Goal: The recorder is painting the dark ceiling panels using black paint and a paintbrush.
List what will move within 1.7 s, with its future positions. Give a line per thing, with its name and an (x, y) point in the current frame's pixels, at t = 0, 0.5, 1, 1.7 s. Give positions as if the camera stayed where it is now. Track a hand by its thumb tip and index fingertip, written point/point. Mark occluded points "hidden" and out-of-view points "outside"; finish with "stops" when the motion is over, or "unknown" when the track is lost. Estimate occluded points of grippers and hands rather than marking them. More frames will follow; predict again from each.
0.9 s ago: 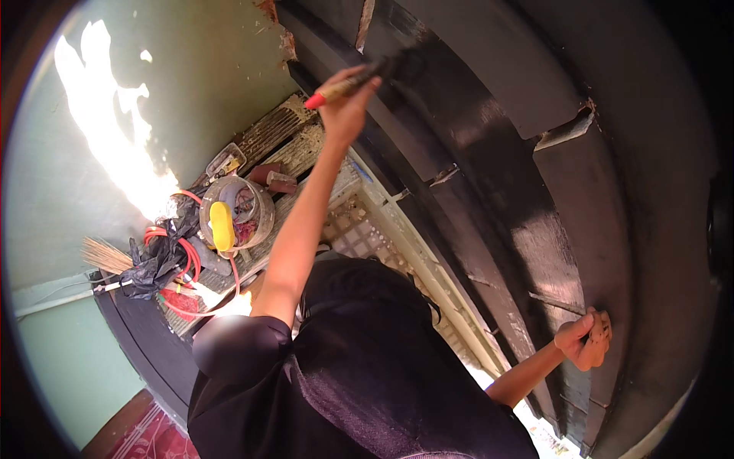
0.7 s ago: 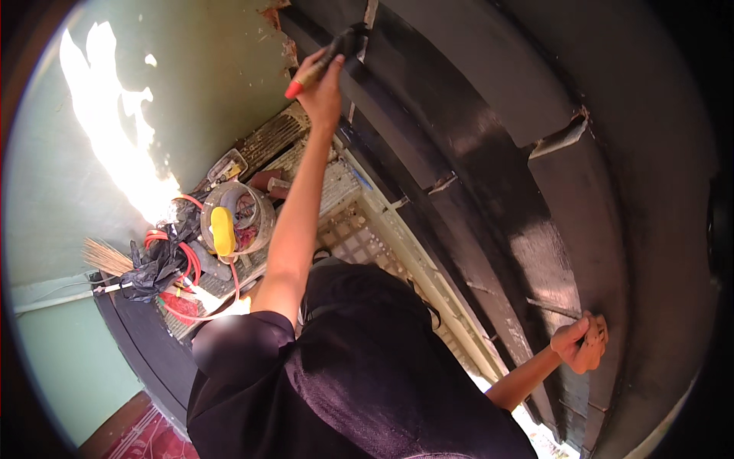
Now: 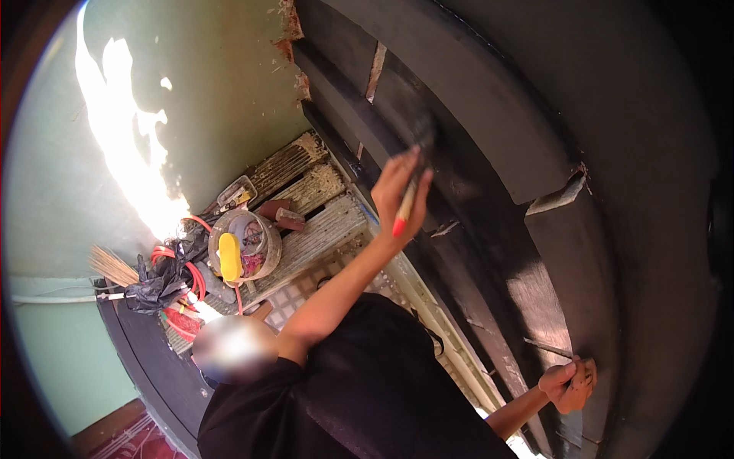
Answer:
paintbrush with red-tipped handle: (413, 181) (384, 151) (376, 133) (375, 156)
left hand: (429, 172)/(420, 151) (409, 158)/(404, 142) (397, 143)/(390, 126) (397, 156)/(391, 141)

